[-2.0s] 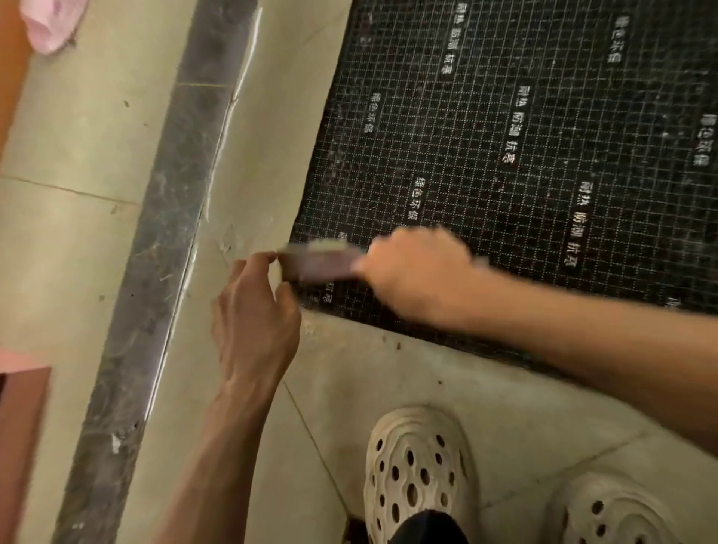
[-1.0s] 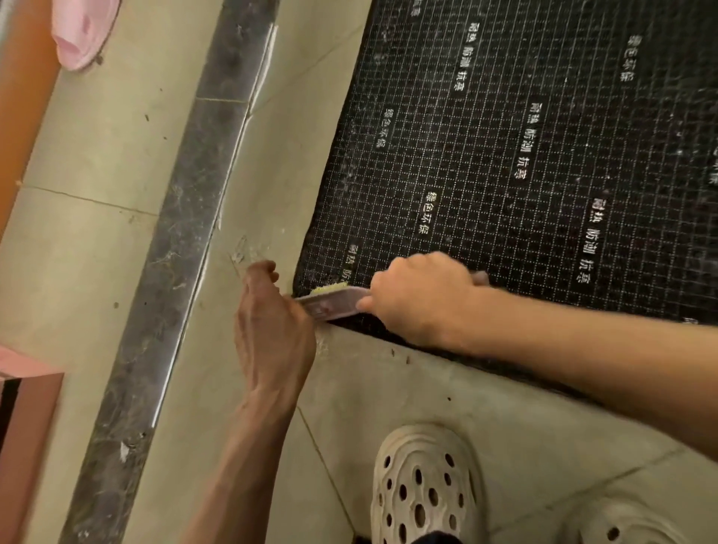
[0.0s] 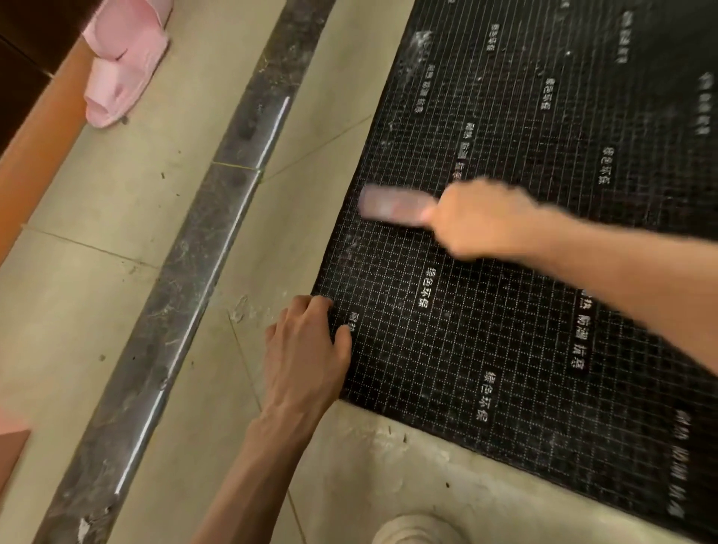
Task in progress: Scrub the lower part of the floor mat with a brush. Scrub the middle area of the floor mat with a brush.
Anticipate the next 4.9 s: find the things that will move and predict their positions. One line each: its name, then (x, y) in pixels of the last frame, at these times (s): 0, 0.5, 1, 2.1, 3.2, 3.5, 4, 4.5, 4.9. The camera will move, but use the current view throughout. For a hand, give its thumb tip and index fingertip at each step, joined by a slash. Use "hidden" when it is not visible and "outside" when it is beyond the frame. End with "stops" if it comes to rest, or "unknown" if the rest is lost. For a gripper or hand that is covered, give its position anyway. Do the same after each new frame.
pink scrub brush: (408, 207) (402, 164) (396, 159) hidden hidden hidden hidden hidden hidden
left hand: (346, 320)/(333, 301) (387, 252)/(367, 231) (401, 237)/(366, 202) unknown
right hand: (449, 225)/(462, 233) (429, 181)/(447, 194) (426, 176)/(437, 181) unknown

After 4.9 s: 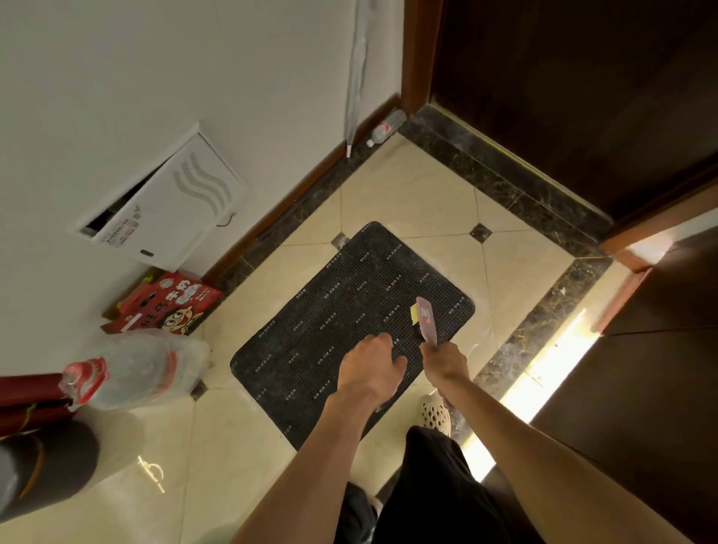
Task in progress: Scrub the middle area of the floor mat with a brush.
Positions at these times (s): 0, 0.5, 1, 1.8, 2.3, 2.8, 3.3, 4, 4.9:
pink scrub brush: (427, 328) (436, 354) (431, 350) (440, 340) (442, 339) (451, 329) (465, 315) (463, 323) (453, 330)
left hand: (404, 352)/(389, 343) (396, 365)/(390, 358) (409, 356)/(407, 352) (430, 362)/(428, 339) stops
right hand: (427, 341)/(431, 355) (436, 363)/(435, 379) (433, 359)/(436, 367) (439, 350)/(436, 357) (440, 352)/(438, 358) (449, 340)/(447, 346) (458, 327)/(462, 326) (459, 336)/(461, 338) (451, 338)/(449, 344)

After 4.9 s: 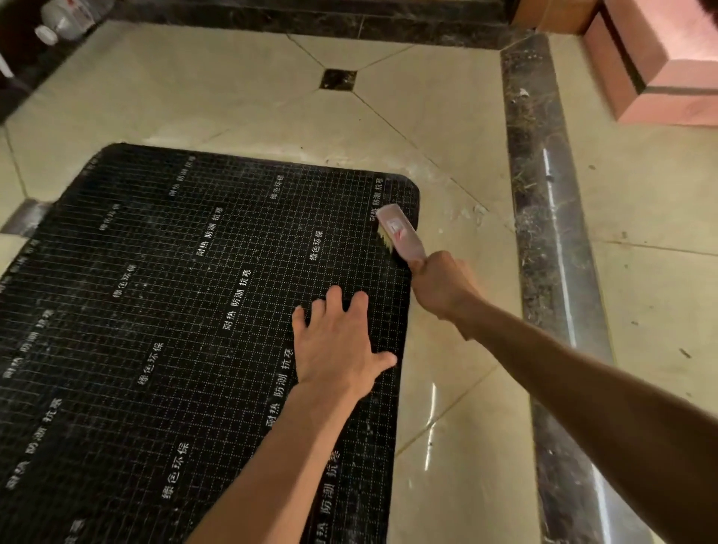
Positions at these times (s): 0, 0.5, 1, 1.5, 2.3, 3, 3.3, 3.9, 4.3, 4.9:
pink scrub brush: (405, 239) (402, 260) (391, 381) (390, 473) (390, 387) (368, 488) (371, 457) (367, 459) outside (378, 541)
left hand: (398, 350)/(362, 283) (375, 361)/(362, 289) (354, 382)/(355, 294) (350, 405)/(352, 300) (341, 484)/(344, 359) (329, 500)/(315, 387) (315, 538)/(310, 409) outside/(310, 403) outside/(311, 397) (285, 539)/(308, 404)
right hand: (412, 261)/(418, 281) (407, 282)/(411, 308) (389, 411)/(387, 462) (389, 509)/outside (399, 419)/(396, 443) (379, 531)/outside (384, 492)/(374, 540) (388, 486)/outside outside outside

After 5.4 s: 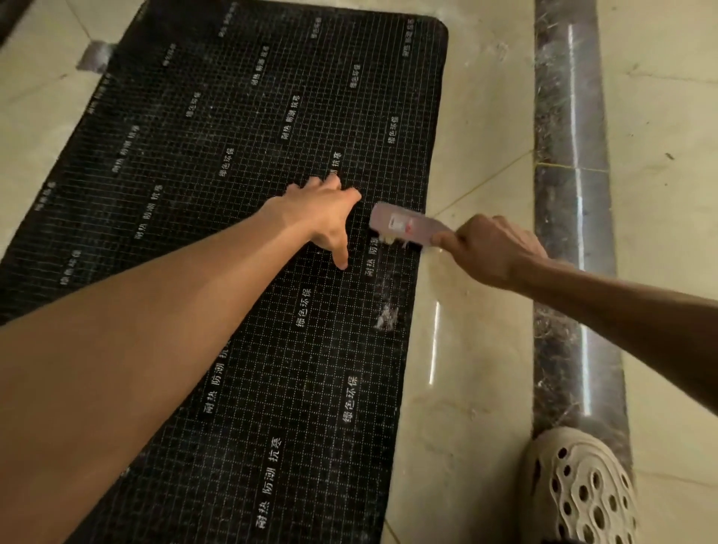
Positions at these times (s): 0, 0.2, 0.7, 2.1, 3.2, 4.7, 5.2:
pink scrub brush: (413, 228) (388, 302) (403, 255) (391, 270) (387, 297) (408, 238) (401, 334)
left hand: (342, 271)/(354, 190) (339, 286)/(354, 193) (341, 276)/(356, 193) (337, 279)/(363, 195) (339, 338)/(361, 242) (336, 339)/(358, 249) (332, 341)/(353, 245)
right hand: (436, 233)/(462, 262) (404, 308)/(430, 339) (423, 257)/(455, 284) (390, 300)/(382, 317) (390, 325)/(372, 343) (403, 261)/(390, 283) (406, 355)/(389, 392)

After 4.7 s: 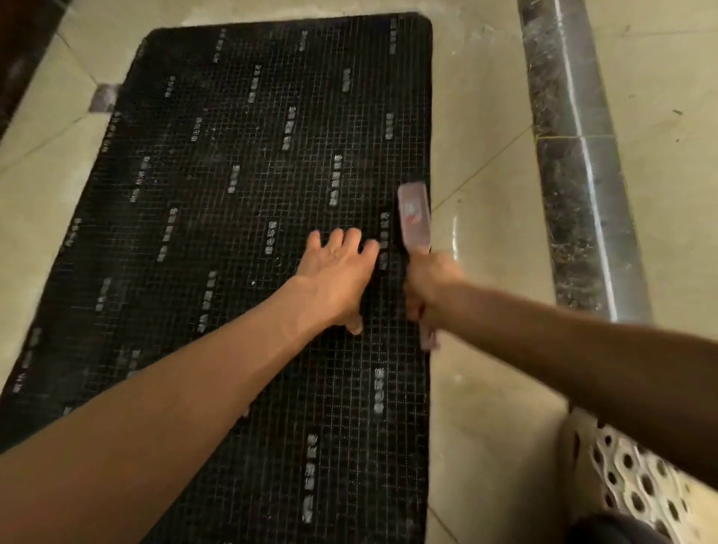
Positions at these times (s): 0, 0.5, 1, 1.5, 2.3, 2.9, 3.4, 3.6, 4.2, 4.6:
pink scrub brush: (416, 228) (421, 323) (408, 387) (420, 321) (417, 372) (396, 475) (390, 449) (399, 494) (397, 471) (398, 495)
left hand: (358, 335)/(369, 245) (354, 338)/(363, 242) (355, 336)/(365, 242) (356, 334)/(364, 246) (357, 339)/(362, 244) (358, 338)/(361, 249) (356, 373)/(366, 277) stops
right hand: (414, 252)/(404, 274) (429, 343)/(416, 380) (414, 412)/(403, 458) (422, 353)/(412, 388) (438, 369)/(483, 402) (402, 443)/(434, 411) (394, 417)/(421, 370) (402, 453)/(426, 411) (404, 443)/(433, 392) (406, 465)/(437, 411)

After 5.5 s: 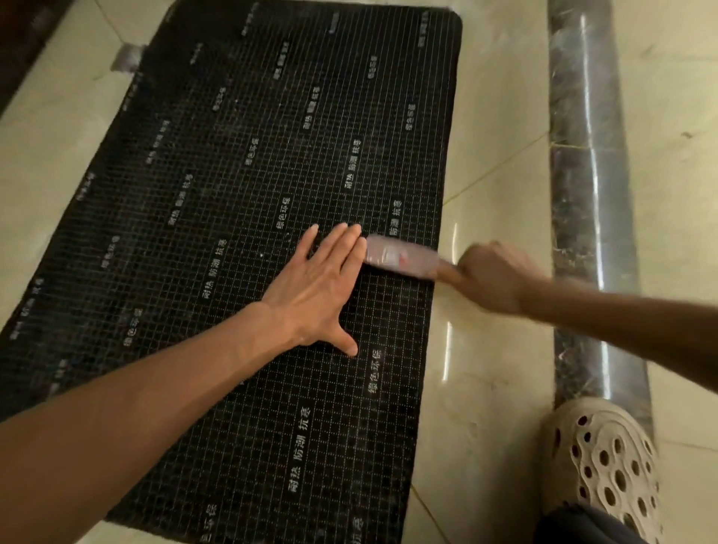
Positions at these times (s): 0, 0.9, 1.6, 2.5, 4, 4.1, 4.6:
pink scrub brush: (413, 260) (438, 160) (434, 127) (430, 177) (444, 109) (434, 153) (448, 114)
left hand: (363, 352)/(360, 232) (400, 303)/(392, 243) (404, 234)/(384, 199) (410, 210)/(382, 203) (406, 196)/(384, 195) (402, 200)/(382, 198) (396, 210)/(373, 204)
right hand: (429, 268)/(474, 288) (448, 167)/(487, 190) (442, 136)/(472, 163) (447, 194)/(460, 227) (456, 136)/(466, 148) (448, 181)/(452, 205) (452, 142)/(458, 160)

